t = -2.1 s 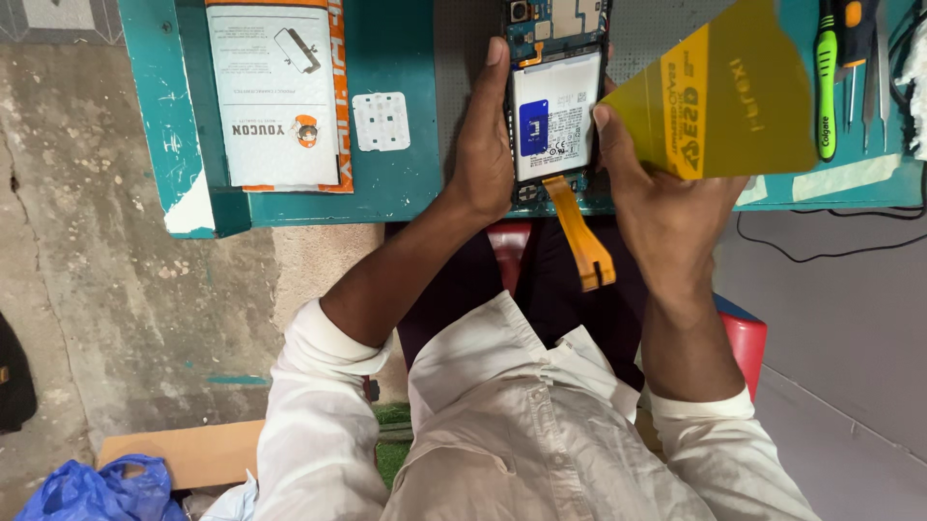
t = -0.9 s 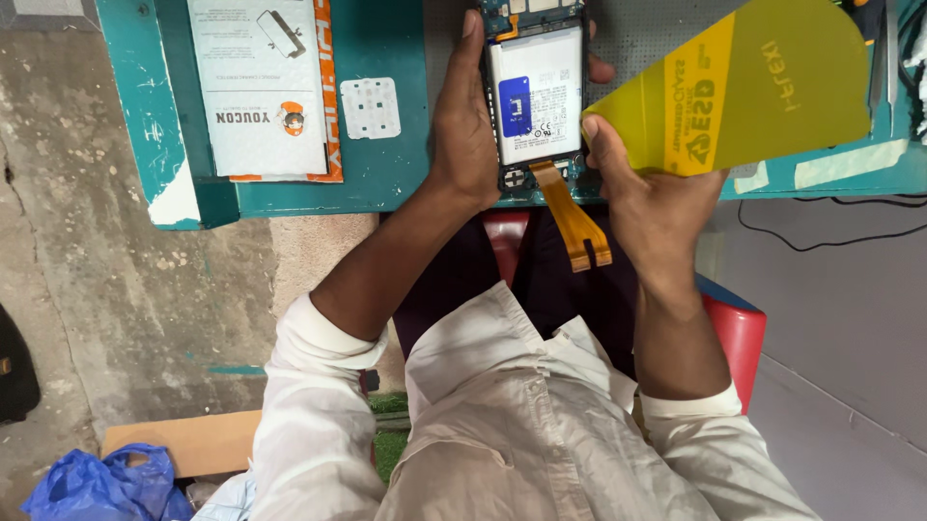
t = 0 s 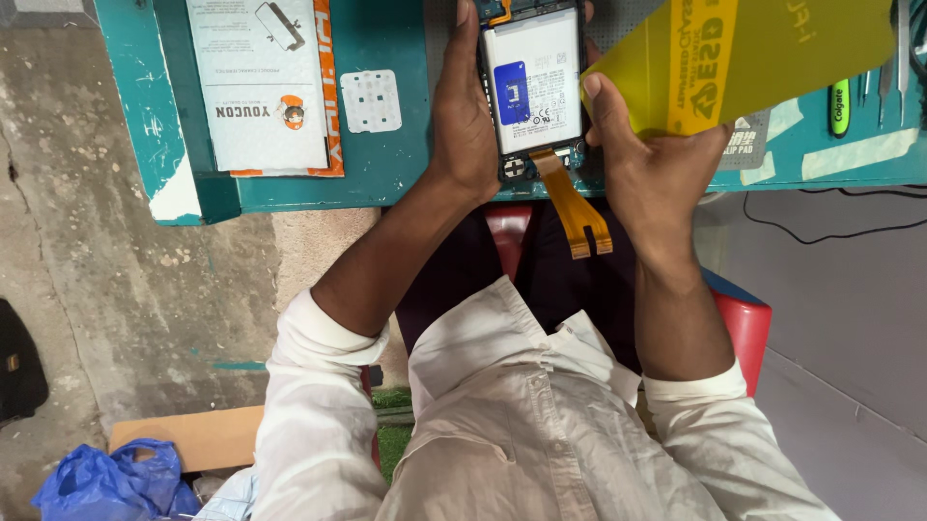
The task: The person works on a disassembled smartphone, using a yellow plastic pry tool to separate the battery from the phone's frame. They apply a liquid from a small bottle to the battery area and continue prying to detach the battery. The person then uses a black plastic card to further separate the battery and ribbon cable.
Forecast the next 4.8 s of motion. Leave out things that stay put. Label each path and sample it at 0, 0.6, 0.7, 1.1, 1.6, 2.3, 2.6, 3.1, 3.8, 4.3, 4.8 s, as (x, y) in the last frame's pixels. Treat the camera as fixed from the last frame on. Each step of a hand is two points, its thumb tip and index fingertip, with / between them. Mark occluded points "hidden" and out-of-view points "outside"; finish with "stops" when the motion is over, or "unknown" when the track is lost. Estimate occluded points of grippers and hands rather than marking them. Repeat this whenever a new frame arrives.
disassembled smartphone with white battery and orange ribbon cable: (535, 58) (538, 67) (536, 64) (535, 65) (531, 63) (528, 63) (529, 59) (538, 64) (535, 68) (526, 83) (525, 57)
yellow plastic pry sheet: (742, 58) (743, 52) (741, 47) (734, 64) (741, 78) (732, 95) (743, 87) (747, 87) (739, 110) (721, 75) (736, 43)
left hand: (454, 16)/(565, 19) (462, 29)/(574, 28) (461, 28)/(573, 27) (460, 24)/(563, 27) (451, 14)/(573, 17) (457, 11)/(573, 8) (454, 10)/(568, 9) (455, 18)/(577, 12) (454, 42)/(565, 31) (447, 40)/(554, 27) (445, 3)/outside
right hand: (592, 78)/(605, 82) (595, 70)/(605, 78) (594, 70)/(605, 79) (588, 77)/(608, 72) (589, 101)/(608, 99) (587, 121)/(599, 121) (589, 113)/(603, 118) (594, 103)/(608, 109) (596, 119)/(615, 116) (591, 118)/(594, 124) (599, 103)/(598, 103)

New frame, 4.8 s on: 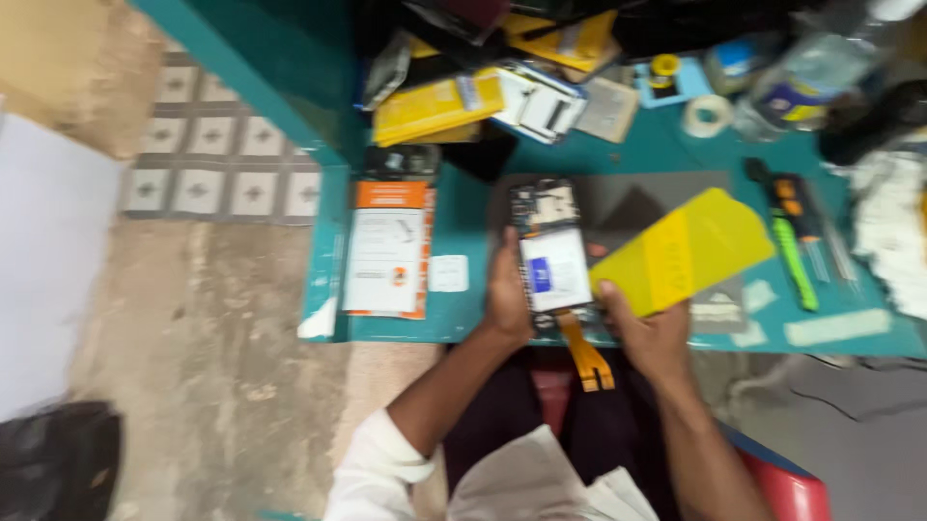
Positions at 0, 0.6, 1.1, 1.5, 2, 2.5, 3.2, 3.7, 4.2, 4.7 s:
yellow plastic pry sheet: (684, 253) (673, 266) (681, 271) (672, 274) (672, 268) (649, 268) (643, 266) (649, 267) (636, 265) (704, 270)
left hand: (505, 230)/(570, 223) (495, 240)/(560, 233) (493, 238)/(560, 239) (486, 242)/(554, 239) (499, 246)/(571, 248) (495, 245)/(558, 246) (505, 252)/(526, 233) (496, 242)/(560, 241) (514, 249)/(544, 237) (497, 242)/(569, 241)
right hand: (603, 286)/(603, 286) (588, 294)/(593, 294) (595, 290)/(595, 296) (590, 289)/(595, 291) (593, 277)/(601, 281) (583, 286)/(594, 283) (580, 277)/(587, 276) (579, 279)/(586, 277) (568, 276)/(574, 276) (635, 281)/(631, 279)

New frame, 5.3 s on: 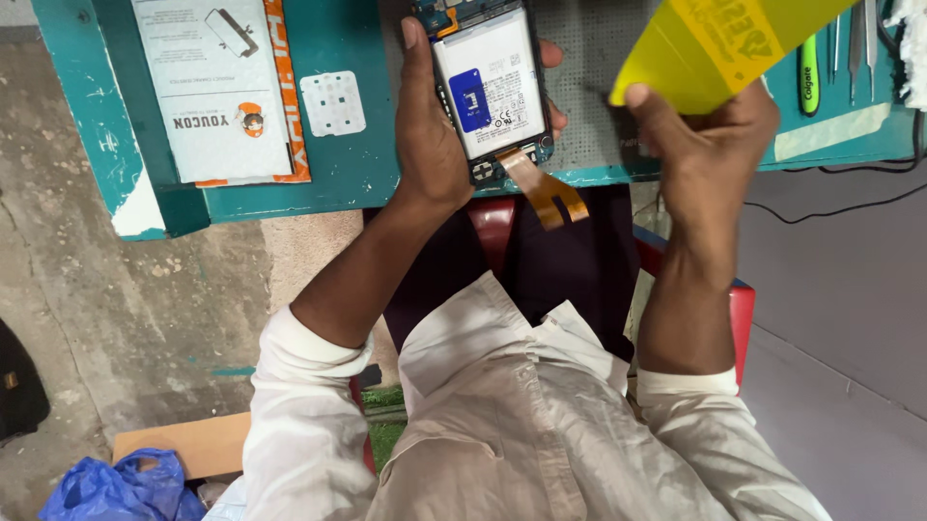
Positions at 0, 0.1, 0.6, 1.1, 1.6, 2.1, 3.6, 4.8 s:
disassembled smartphone with white battery and orange ribbon cable: (487, 64) (483, 66) (491, 43) (481, 71) (474, 69) (480, 71) (433, 47) (518, 34)
yellow plastic pry sheet: (724, 36) (710, 38) (812, 113) (680, 65) (754, 116) (756, 143) (797, 108) (738, 94)
left hand: (400, 38)/(522, 36) (400, 39)/(523, 38) (416, 26)/(488, 9) (395, 52)/(514, 40) (387, 46)/(508, 35) (395, 49)/(507, 34) (410, 52)/(473, 4) (454, 38)/outside
right hand: (632, 86)/(652, 82) (656, 89)/(680, 76) (821, 97)/(852, 73) (657, 116)/(699, 63) (793, 113)/(798, 90) (712, 147)/(730, 144) (750, 109)/(761, 104) (647, 65)/(659, 52)

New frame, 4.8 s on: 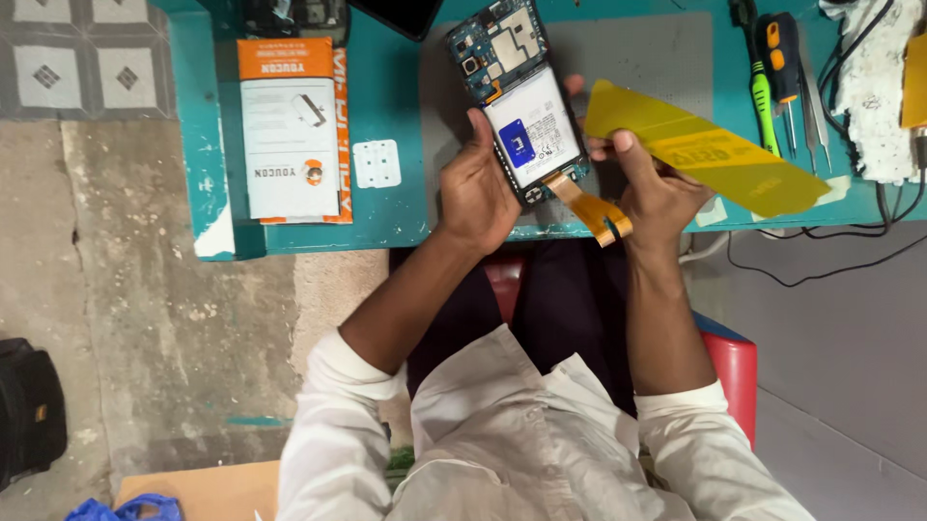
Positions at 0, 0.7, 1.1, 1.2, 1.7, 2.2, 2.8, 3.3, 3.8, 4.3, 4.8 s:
disassembled smartphone with white battery and orange ribbon cable: (521, 104) (524, 115) (518, 113) (519, 113) (519, 116) (517, 116) (513, 113) (520, 113) (516, 126) (528, 125) (534, 130)
yellow plastic pry sheet: (701, 151) (665, 148) (637, 177) (632, 175) (652, 156) (646, 165) (627, 195) (672, 160) (634, 185) (590, 146) (604, 181)
left hand: (471, 107)/(541, 76) (461, 108)/(523, 96) (458, 106)/(524, 84) (458, 106)/(525, 84) (461, 115)/(523, 101) (459, 106)/(530, 93) (451, 102)/(528, 87) (554, 151)/(554, 137) (557, 152)/(553, 126) (555, 153)/(559, 123) (502, 139)/(558, 130)
right hand: (627, 129)/(635, 119) (585, 131)/(602, 111) (583, 137)/(602, 133) (578, 137)/(597, 136) (573, 137)/(594, 128) (576, 137)/(596, 140) (569, 142)/(580, 133) (578, 146)/(601, 137) (637, 158)/(625, 112) (566, 150)/(592, 134) (584, 113)/(582, 103)

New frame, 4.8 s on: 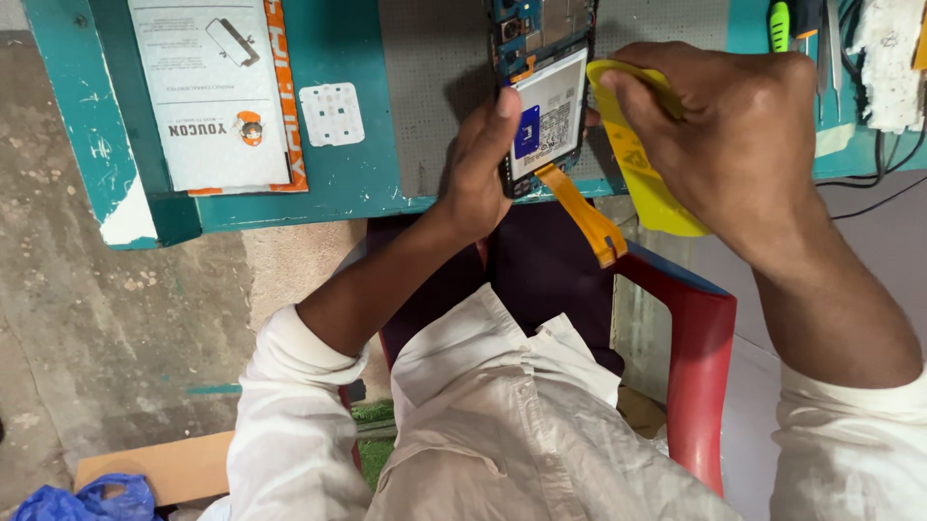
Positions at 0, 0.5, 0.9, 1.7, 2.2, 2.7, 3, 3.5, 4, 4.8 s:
disassembled smartphone with white battery and orange ribbon cable: (543, 87) (539, 88) (536, 85) (537, 85) (529, 94) (535, 97) (524, 97) (522, 95) (520, 94) (519, 102)
yellow plastic pry sheet: (640, 166) (634, 176) (604, 83) (651, 185) (639, 184) (647, 183) (641, 188) (637, 155) (611, 173) (636, 182)
left hand: (505, 101)/(571, 85) (488, 105)/(566, 85) (493, 108)/(559, 65) (480, 82)/(546, 72) (467, 79)/(540, 60) (471, 69)/(574, 82) (454, 67)/(574, 86) (451, 76)/(555, 50) (457, 80)/(558, 47) (452, 69)/(561, 62)
right hand: (621, 74)/(621, 59) (602, 87)/(605, 67) (591, 72)/(596, 63) (584, 69)/(594, 61) (582, 83)/(595, 72) (583, 79)/(596, 63) (576, 84)/(602, 53) (576, 85)/(593, 64) (579, 86)/(597, 60) (576, 85)/(583, 55)

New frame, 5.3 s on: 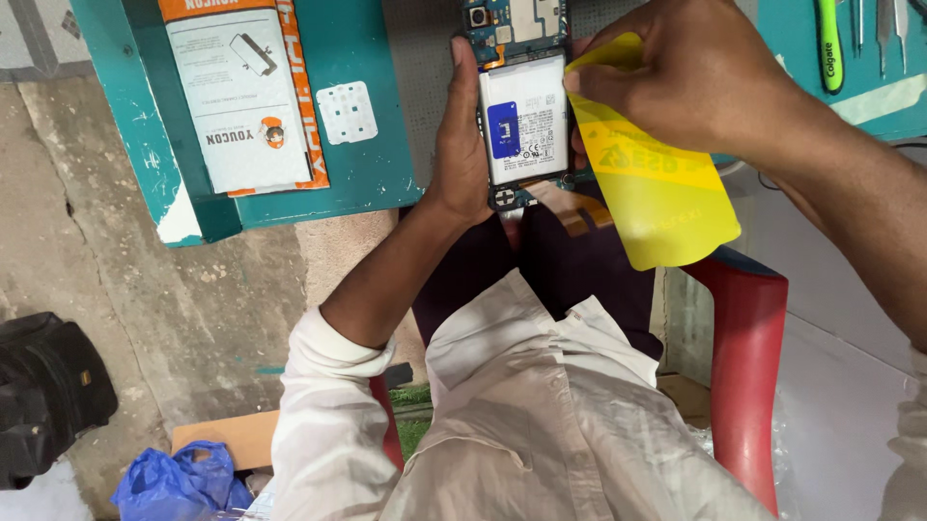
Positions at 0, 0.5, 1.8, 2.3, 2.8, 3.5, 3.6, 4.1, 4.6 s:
disassembled smartphone with white battery and orange ribbon cable: (521, 91) (514, 90) (500, 96) (514, 90) (513, 100) (517, 89) (518, 86) stops
yellow plastic pry sheet: (652, 166) (643, 151) (642, 90) (656, 86) (641, 90) (630, 31) (631, 32) (624, 35) (623, 36)
small dark bottle with yellow label: hidden hidden hidden hidden (775, 155) (648, 128) (642, 129) (628, 128) (622, 119)
left hand: (452, 57)/(574, 64) (438, 57)/(569, 66) (432, 73)/(535, 64) (517, 79)/(553, 48) (549, 139)/(544, 72) (449, 72)/(541, 44) (435, 70)/(537, 39) (438, 70)/(536, 34) (440, 72)/(541, 41)

